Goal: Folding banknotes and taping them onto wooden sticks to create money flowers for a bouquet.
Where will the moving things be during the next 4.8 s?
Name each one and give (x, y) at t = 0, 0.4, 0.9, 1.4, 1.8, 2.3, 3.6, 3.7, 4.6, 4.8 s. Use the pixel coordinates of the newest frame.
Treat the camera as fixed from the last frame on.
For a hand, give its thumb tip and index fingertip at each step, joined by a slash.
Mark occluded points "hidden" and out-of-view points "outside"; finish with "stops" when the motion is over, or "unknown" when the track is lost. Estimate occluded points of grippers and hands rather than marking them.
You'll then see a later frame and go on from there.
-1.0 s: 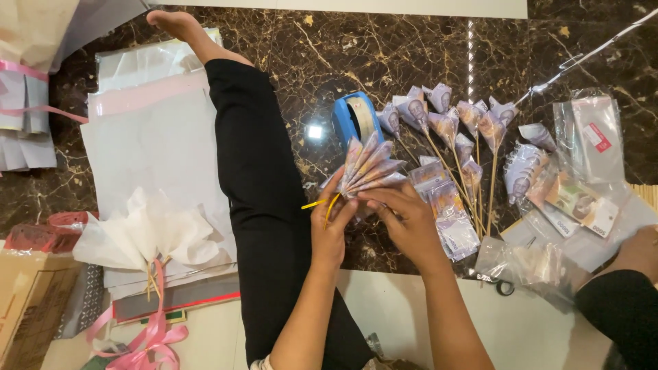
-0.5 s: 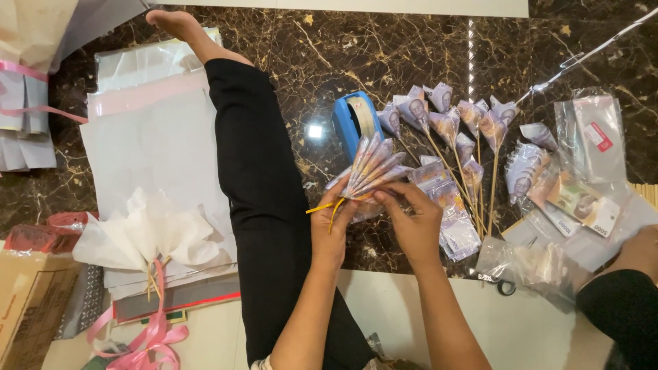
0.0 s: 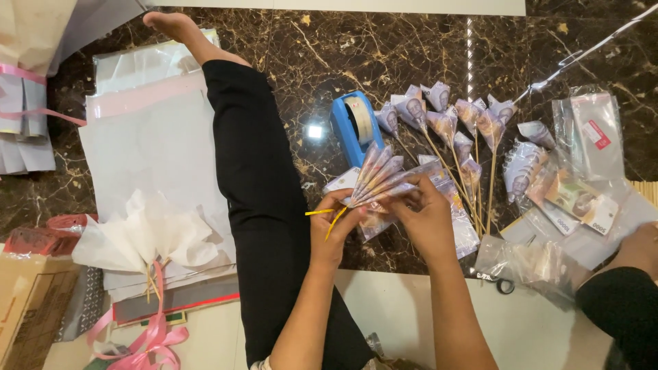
folded banknote flower with yellow tie: (377, 181) (369, 182) (356, 183) (359, 184) (353, 181) (346, 180) (370, 190) (371, 191) (344, 195) (342, 197)
left hand: (365, 213)/(353, 194) (357, 203)/(351, 192) (348, 202)/(338, 196) (354, 202)/(343, 198) (349, 197)/(340, 194) (340, 193)/(332, 194) (358, 202)/(347, 189) (360, 202)/(347, 187) (337, 200)/(313, 200) (336, 199)/(322, 195)
right hand: (386, 201)/(397, 184) (397, 201)/(396, 183) (373, 209)/(379, 197) (379, 206)/(375, 203) (366, 211)/(381, 182) (363, 216)/(375, 179) (381, 205)/(382, 187) (387, 209)/(387, 189) (358, 207)/(361, 191) (354, 206)/(360, 194)

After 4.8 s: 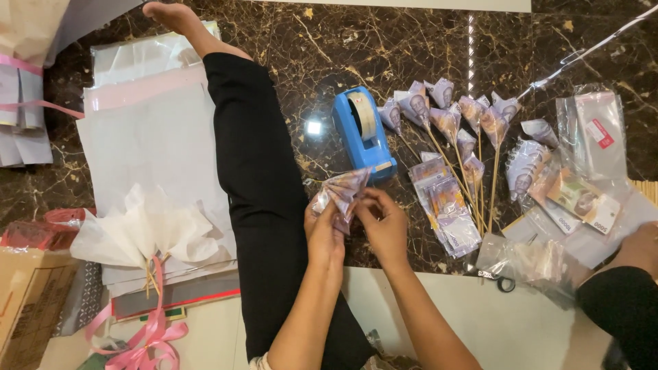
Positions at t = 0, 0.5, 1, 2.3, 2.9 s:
left hand: (336, 195)/(321, 192) (324, 191)/(319, 188) (320, 196)/(318, 196) (324, 192)/(320, 190) (327, 192)/(315, 183)
right hand: (354, 203)/(360, 192) (370, 193)/(377, 181) (378, 156)/(385, 158) (386, 177)/(389, 176) (383, 238)/(381, 236)

